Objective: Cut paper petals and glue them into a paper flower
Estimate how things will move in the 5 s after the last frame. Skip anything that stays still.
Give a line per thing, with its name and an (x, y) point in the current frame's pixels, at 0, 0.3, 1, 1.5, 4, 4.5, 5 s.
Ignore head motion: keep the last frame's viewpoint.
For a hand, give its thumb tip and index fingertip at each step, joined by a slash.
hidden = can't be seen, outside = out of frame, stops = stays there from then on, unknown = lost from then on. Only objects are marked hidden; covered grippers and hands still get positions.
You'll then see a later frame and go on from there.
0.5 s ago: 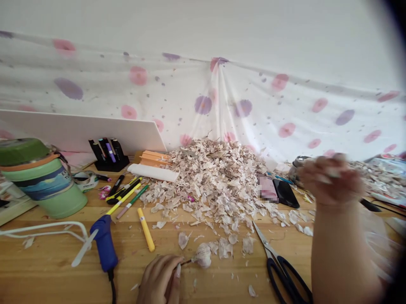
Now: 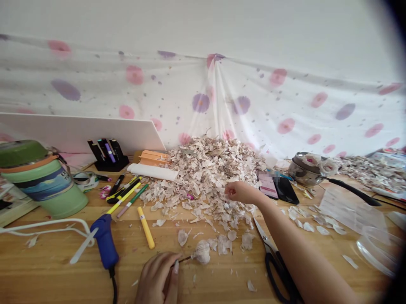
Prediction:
pale flower bud on a brown stem: (196, 254) (196, 254) (196, 254) (196, 267) hidden hidden (190, 266)
large papery garlic-skin petal: hidden hidden hidden hidden (219, 154) (226, 159) (209, 205)
left hand: (175, 268)/(179, 257) (176, 267)/(179, 257) (174, 267)/(177, 255) (182, 274)/(186, 273) unknown
right hand: (223, 195)/(226, 197) (230, 186)/(227, 186) (232, 190)/(233, 193) (242, 185)/(246, 190) (217, 151)/(219, 149) (218, 163)/(215, 159) (221, 200)/(214, 189)

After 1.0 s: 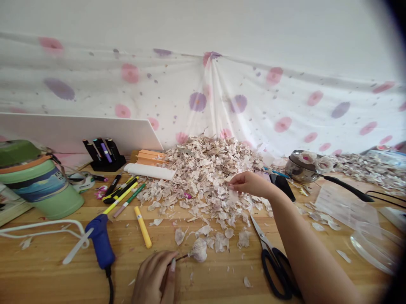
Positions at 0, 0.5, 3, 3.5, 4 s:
pale flower bud on a brown stem: (193, 253) (192, 265) hidden hidden (186, 264)
large papery garlic-skin petal: hidden hidden (217, 152) (223, 157) (205, 203)
left hand: (172, 266)/(175, 254) (179, 272)/(182, 271) unknown
right hand: (229, 188)/(230, 191) (239, 183)/(243, 189) (215, 150)/(216, 148) (214, 162)/(212, 157) (216, 198)/(209, 187)

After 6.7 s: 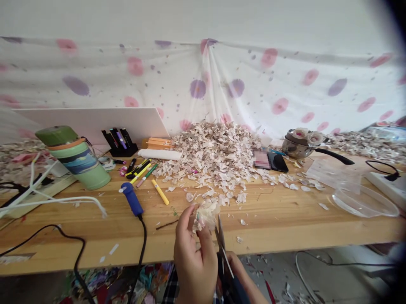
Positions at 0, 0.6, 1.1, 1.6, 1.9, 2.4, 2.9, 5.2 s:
dark blue-handled scissors: hidden hidden (235, 255) (238, 254) (238, 251) (242, 256) (251, 266) (386, 260)
large papery garlic-skin petal: (208, 215) (213, 219) (217, 226) (220, 230) (222, 225) (220, 226) (220, 231) (228, 239)
left hand: (200, 220)/(193, 206) (206, 222)/(200, 207) (213, 221)/(204, 207) (218, 224)/(209, 208) (219, 222)/(210, 207) (220, 223)/(210, 208) (217, 224)/(205, 204) (231, 234)/(226, 223)

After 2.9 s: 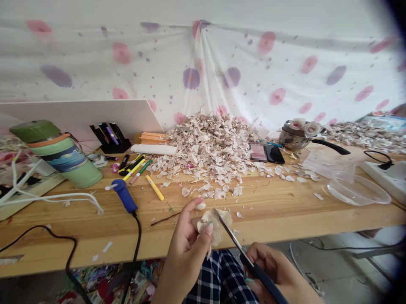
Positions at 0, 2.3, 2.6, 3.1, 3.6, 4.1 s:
dark blue-handled scissors: (246, 258) (384, 250) (266, 230) (227, 214) (272, 209) (255, 224)
large papery garlic-skin petal: (214, 225) (223, 232) (218, 242) (205, 250) (202, 237) (204, 235)
left hand: (211, 219)/(200, 198) (226, 227)/(222, 217) (220, 232)/(211, 213) (210, 236)/(206, 214) (204, 229)/(203, 225) (204, 229)/(207, 224)
right hand: (244, 281)/(251, 273) (353, 233)/(331, 232) (249, 232)/(241, 232) (221, 213)/(217, 206) (270, 214)/(273, 218) (232, 192)/(229, 191)

